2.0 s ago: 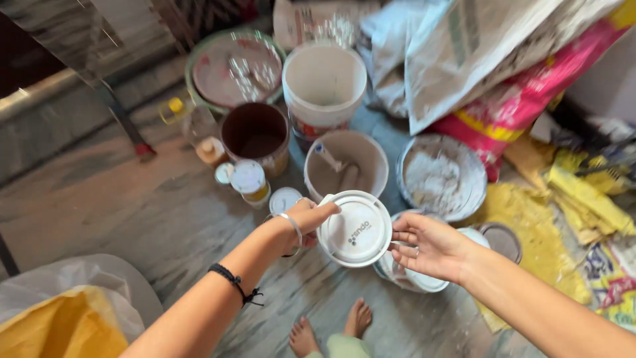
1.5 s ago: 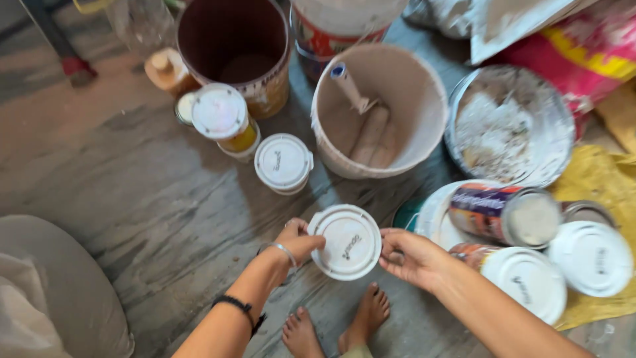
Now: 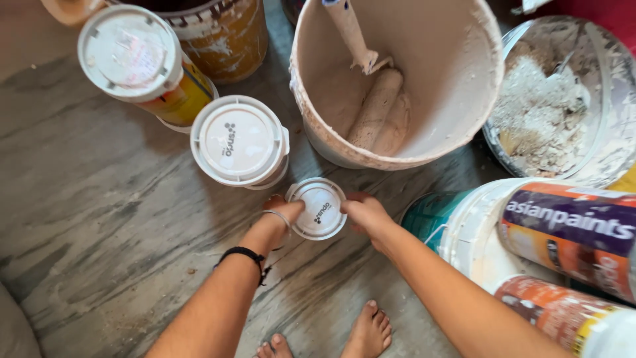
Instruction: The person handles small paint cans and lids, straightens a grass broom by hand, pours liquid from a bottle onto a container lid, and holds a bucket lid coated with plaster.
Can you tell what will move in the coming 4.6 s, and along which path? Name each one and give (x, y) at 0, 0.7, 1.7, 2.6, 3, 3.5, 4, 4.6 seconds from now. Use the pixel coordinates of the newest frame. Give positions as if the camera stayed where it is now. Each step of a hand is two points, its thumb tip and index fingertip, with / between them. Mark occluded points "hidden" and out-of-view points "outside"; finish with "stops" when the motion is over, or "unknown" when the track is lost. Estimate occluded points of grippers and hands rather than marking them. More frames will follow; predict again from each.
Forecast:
small white plastic paint tub: (318, 209) outside hidden hidden hidden hidden hidden hidden
left hand: (302, 205)/(290, 203) (346, 270)/(388, 162) unknown

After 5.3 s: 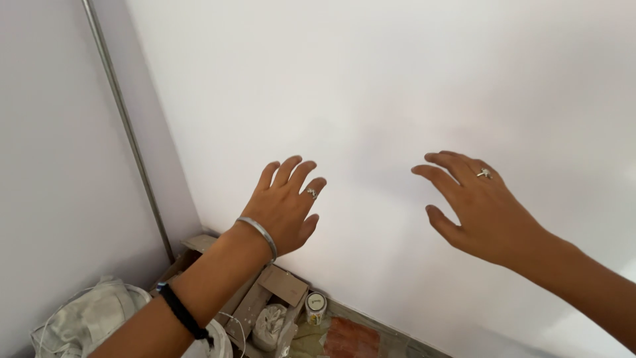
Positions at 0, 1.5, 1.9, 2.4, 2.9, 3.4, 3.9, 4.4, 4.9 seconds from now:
small metal paint can with gold lid: (315, 307) (315, 307) (315, 307) (315, 294) (313, 296) (313, 290) (288, 257) (260, 219) (211, 255)
left hand: (312, 218)/(317, 181) (304, 315)/(299, 306) (313, 323)/(308, 314) (313, 324)/(307, 315) (314, 325)/(307, 315) (305, 322)/(299, 312) (281, 302)/(275, 290) (256, 278)/(231, 254) (217, 311)/(116, 284)
right hand: (431, 210)/(418, 173) (330, 287)/(324, 280) (327, 307)/(324, 288) (332, 319)/(320, 290) (327, 316)/(317, 290) (334, 311)/(320, 285) (314, 284)/(298, 251) (277, 256)/(246, 207) (219, 278)/(124, 185)

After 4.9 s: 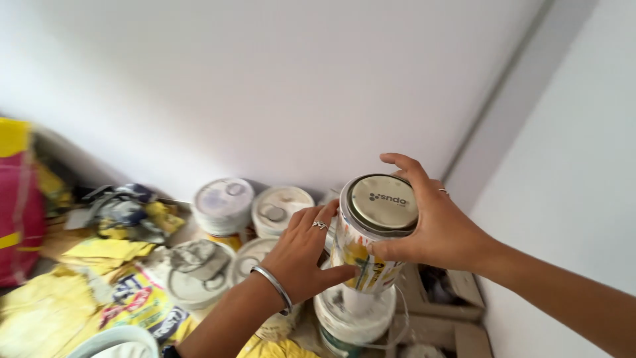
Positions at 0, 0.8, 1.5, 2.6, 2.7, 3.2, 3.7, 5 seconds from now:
small metal paint can with gold lid: (374, 231) outside outside hidden hidden hidden outside outside
left hand: (356, 275)/(333, 203) outside outside unknown
right hand: (371, 253)/(380, 155) outside unknown

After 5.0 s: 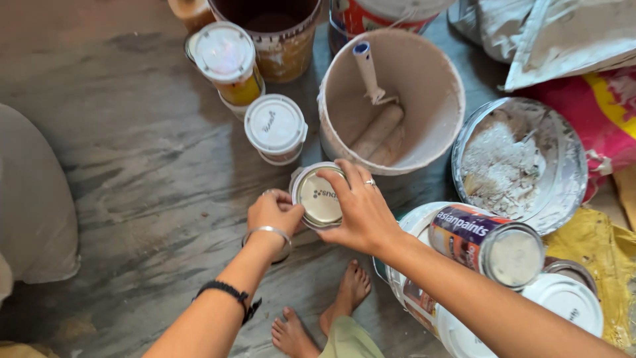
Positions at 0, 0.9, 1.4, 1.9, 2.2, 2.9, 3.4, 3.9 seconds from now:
small metal paint can with gold lid: (322, 197) (321, 183) (321, 184) (319, 183) (317, 188) (346, 308) hidden hidden
left hand: (300, 207)/(292, 203) (302, 189)/(292, 183) (304, 191)/(293, 184) (297, 189)/(293, 182) (292, 193)/(292, 184) (366, 209)/(402, 164) unknown
right hand: (322, 232)/(320, 172) (313, 211)/(323, 162) (318, 212)/(321, 164) (317, 215)/(318, 166) (319, 208)/(322, 169) (490, 198)/(482, 141) unknown

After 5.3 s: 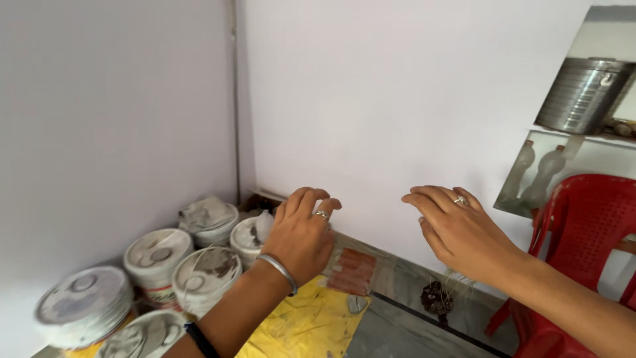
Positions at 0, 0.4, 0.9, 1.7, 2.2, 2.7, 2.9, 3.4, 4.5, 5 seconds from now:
grass broom: (459, 278) (459, 278) (459, 278) (459, 278) (545, 276) (537, 290) (536, 287) (516, 266) (321, 200) (328, 232)
left hand: (324, 234)/(336, 205) (349, 217)/(357, 195) (388, 183)/(393, 167) (448, 190)/(455, 178) (478, 278)/(483, 270) (474, 295)/(481, 273) (478, 290)/(483, 274) (463, 262)/(472, 252) (291, 212)/(293, 197) (324, 251)/(318, 256)
right hand: (424, 223)/(405, 198) (417, 210)/(406, 191) (442, 171)/(434, 160) (500, 193)/(498, 189) (550, 278)/(549, 276) (552, 298)/(550, 298) (551, 298)/(550, 298) (577, 295)/(588, 302) (355, 212)/(355, 218) (330, 228)/(335, 242)

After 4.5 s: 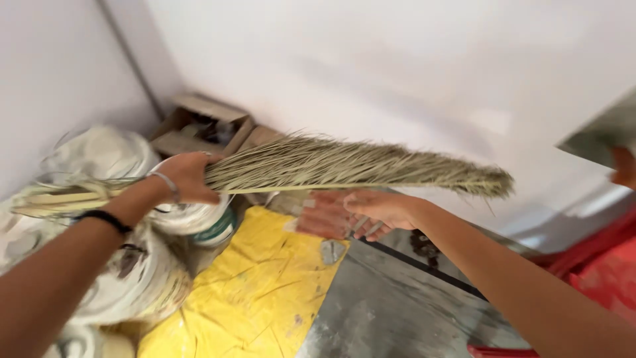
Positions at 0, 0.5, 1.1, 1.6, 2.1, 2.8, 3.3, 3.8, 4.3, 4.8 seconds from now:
grass broom: (283, 167) (299, 200) (302, 224) (357, 218) (384, 201) (389, 190) (397, 170) (419, 179) (421, 190) (409, 193)
left hand: (214, 201)/(225, 164) (287, 256)/(278, 256) (313, 273)/(302, 271) (327, 236)/(321, 233) (306, 199)/(305, 198) (303, 180)/(303, 179) (314, 175)/(314, 172) (334, 177)/(332, 175) (350, 178)/(351, 177) (335, 188)/(336, 187)
right hand: (345, 204)/(346, 204) (302, 207)/(313, 221) (298, 243)/(298, 248) (352, 211)/(356, 206) (399, 201)/(384, 189) (408, 188)/(388, 180) (422, 160)/(393, 161) (437, 170)/(407, 173) (435, 192)/(412, 182) (413, 195)/(400, 183)

